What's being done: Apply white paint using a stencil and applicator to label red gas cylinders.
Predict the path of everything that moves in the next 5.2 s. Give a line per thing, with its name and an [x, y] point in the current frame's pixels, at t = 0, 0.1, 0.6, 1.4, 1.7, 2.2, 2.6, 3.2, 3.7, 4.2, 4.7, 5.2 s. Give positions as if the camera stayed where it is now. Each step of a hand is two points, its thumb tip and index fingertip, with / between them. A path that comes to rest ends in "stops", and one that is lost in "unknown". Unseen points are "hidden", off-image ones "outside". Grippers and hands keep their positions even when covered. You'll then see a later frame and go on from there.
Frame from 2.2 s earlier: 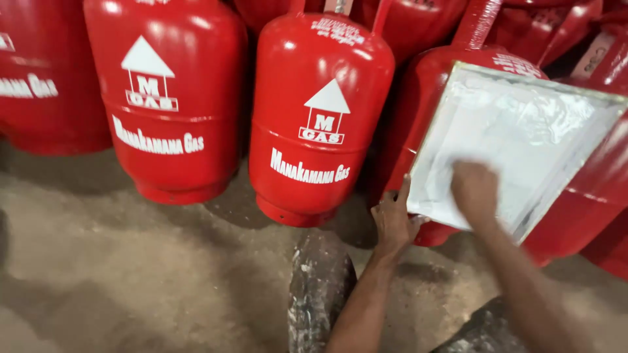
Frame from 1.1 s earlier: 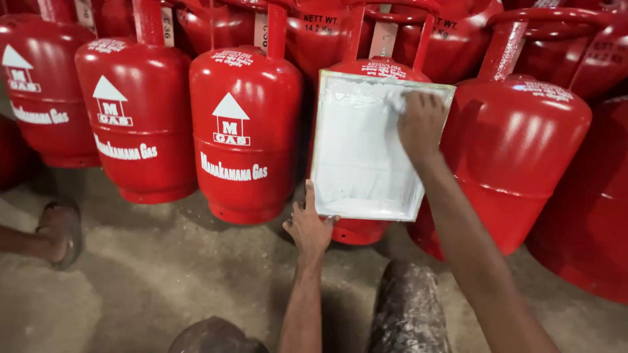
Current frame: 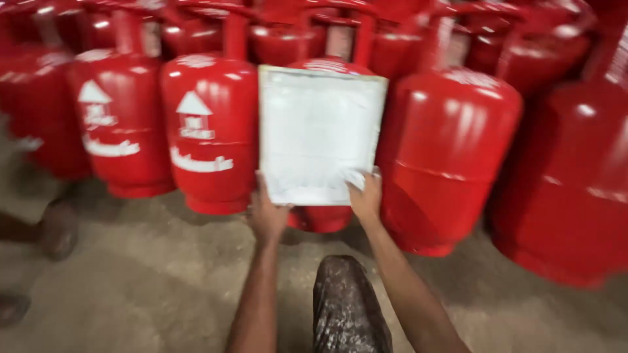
white screen-printing stencil frame: [320, 135] [312, 134] [434, 144] [469, 140] [443, 140] [405, 134] [371, 114] [362, 100] [365, 120] [468, 194] [478, 295] [473, 338]
small white paint applicator card: [354, 178] [357, 169] [469, 197] [422, 148] [445, 78] [416, 79] [396, 103] [400, 78] [395, 166] [489, 251] [556, 351] outside
left hand: [290, 203]/[256, 170] [292, 206]/[257, 173] [378, 215]/[347, 173] [399, 214]/[378, 171] [394, 208]/[367, 168] [364, 202]/[334, 165] [334, 189]/[304, 152] [334, 182]/[304, 146] [326, 186]/[297, 151] [368, 243]/[365, 225] [360, 289]/[364, 265] [347, 296]/[358, 278]
right hand: [350, 180]/[359, 168] [355, 179]/[365, 167] [461, 205]/[470, 190] [417, 161]/[415, 159] [436, 116]/[431, 111] [417, 101]/[414, 93] [393, 118]/[387, 107] [400, 101]/[401, 81] [388, 170]/[394, 156] [486, 256]/[494, 243] outside/[551, 345] outside

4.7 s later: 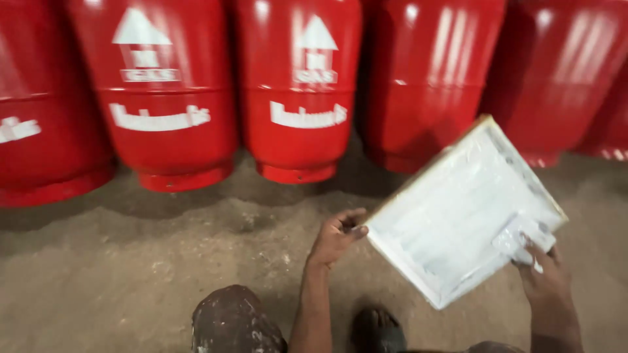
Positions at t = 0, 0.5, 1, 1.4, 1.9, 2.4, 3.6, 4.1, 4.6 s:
white screen-printing stencil frame: [463, 212] [468, 243] [446, 269] [424, 246] [418, 251] [400, 259] hidden [422, 287] [412, 288]
small white paint applicator card: [523, 239] [540, 291] [518, 298] [448, 298] [427, 315] [437, 254] [395, 322] [411, 301] [422, 305]
left hand: [365, 232]/[363, 210] [362, 235]/[364, 221] [375, 264]/[368, 264] [374, 256]/[359, 255] [372, 245]/[360, 254] [355, 249]/[349, 261] unknown
right hand: [516, 255]/[520, 236] [547, 295]/[552, 281] [538, 300]/[528, 287] [454, 307]/[463, 291] [435, 319]/[435, 307] [433, 263]/[435, 252] [393, 309]/[386, 306] [409, 314]/[413, 297] [427, 299]/[430, 291]

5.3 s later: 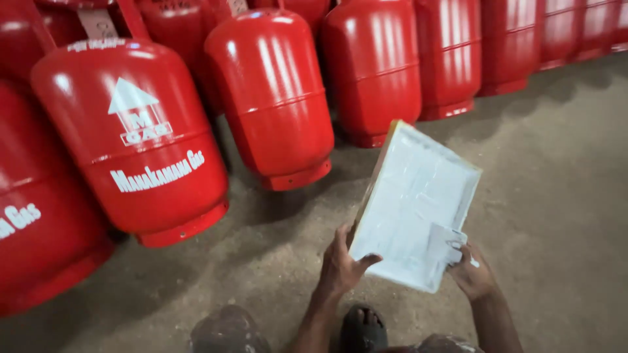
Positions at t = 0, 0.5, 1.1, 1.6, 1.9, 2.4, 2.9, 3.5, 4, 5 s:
white screen-printing stencil frame: [416, 206] [364, 102] [304, 72] [313, 76] [311, 81] [295, 97] [282, 94] [278, 69] [269, 73] [259, 97]
small white paint applicator card: [446, 245] [398, 136] [349, 90] [269, 159] [252, 46] [255, 48] [258, 41] [289, 103] [294, 120] [310, 118]
left hand: [379, 253]/[353, 224] [329, 192]/[294, 162] [291, 159]/[247, 135] [282, 169]/[249, 140] [289, 171]/[248, 140] [284, 176]/[241, 149] [279, 167]/[233, 146] [278, 150]/[233, 129] [272, 155]/[228, 134] [275, 170]/[227, 152]
right hand: [463, 241]/[450, 233] [402, 139]/[401, 125] [344, 93]/[345, 79] [282, 162]/[269, 152] [264, 64]/[257, 61] [266, 71]/[255, 64] [270, 59]/[261, 54] [291, 99]/[286, 99] [295, 116]/[289, 112] [311, 125]/[312, 111]

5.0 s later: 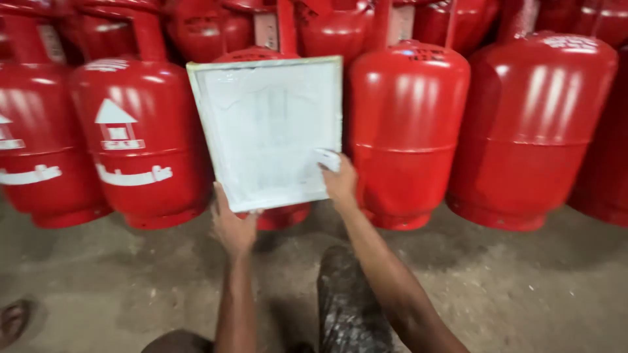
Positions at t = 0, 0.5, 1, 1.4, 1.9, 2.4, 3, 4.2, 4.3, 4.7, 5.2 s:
white screen-printing stencil frame: [272, 132] [422, 118] [461, 118] [435, 132] [399, 129] [344, 124] [325, 115] [310, 125] [357, 111] [452, 88] [474, 107]
small white paint applicator card: [328, 160] [460, 158] [391, 137] [373, 183] [375, 162] [350, 124] [341, 81] [362, 153] [407, 147] [457, 135] [433, 61]
left hand: [263, 209]/[217, 183] [380, 194]/[347, 159] [391, 199]/[369, 161] [382, 195]/[359, 165] [369, 199]/[338, 168] [318, 193]/[283, 163] [303, 189]/[269, 159] [307, 197]/[263, 170] [340, 189]/[300, 165] [409, 171]/[374, 138] [425, 182]/[395, 144]
right hand: [327, 168]/[332, 153] [451, 167]/[454, 151] [395, 151]/[389, 136] [385, 178]/[380, 164] [388, 165]/[381, 158] [351, 139]/[345, 133] [347, 105]/[341, 93] [360, 158]/[364, 144] [400, 157]/[403, 141] [460, 145]/[459, 127] [436, 80]/[429, 73]

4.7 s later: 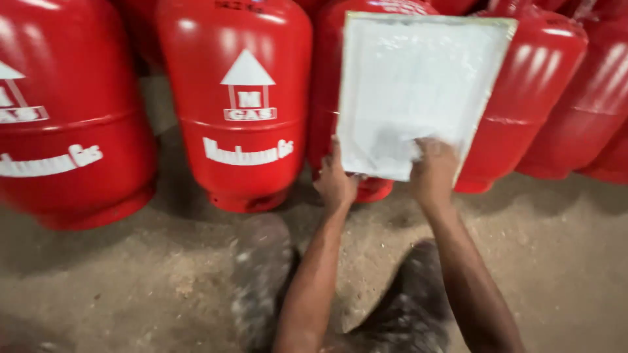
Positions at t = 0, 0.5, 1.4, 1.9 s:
white screen-printing stencil frame: [417, 96] [436, 121] [350, 115] [292, 114]
small white paint applicator card: [416, 149] [400, 62] [358, 65] [318, 70]
left hand: [364, 179]/[330, 141] [379, 194]/[352, 151] [319, 187]/[283, 151] [262, 198]/[222, 160]
right hand: [418, 160]/[419, 141] [401, 84]/[395, 76] [353, 85]/[351, 82] [324, 90]/[317, 79]

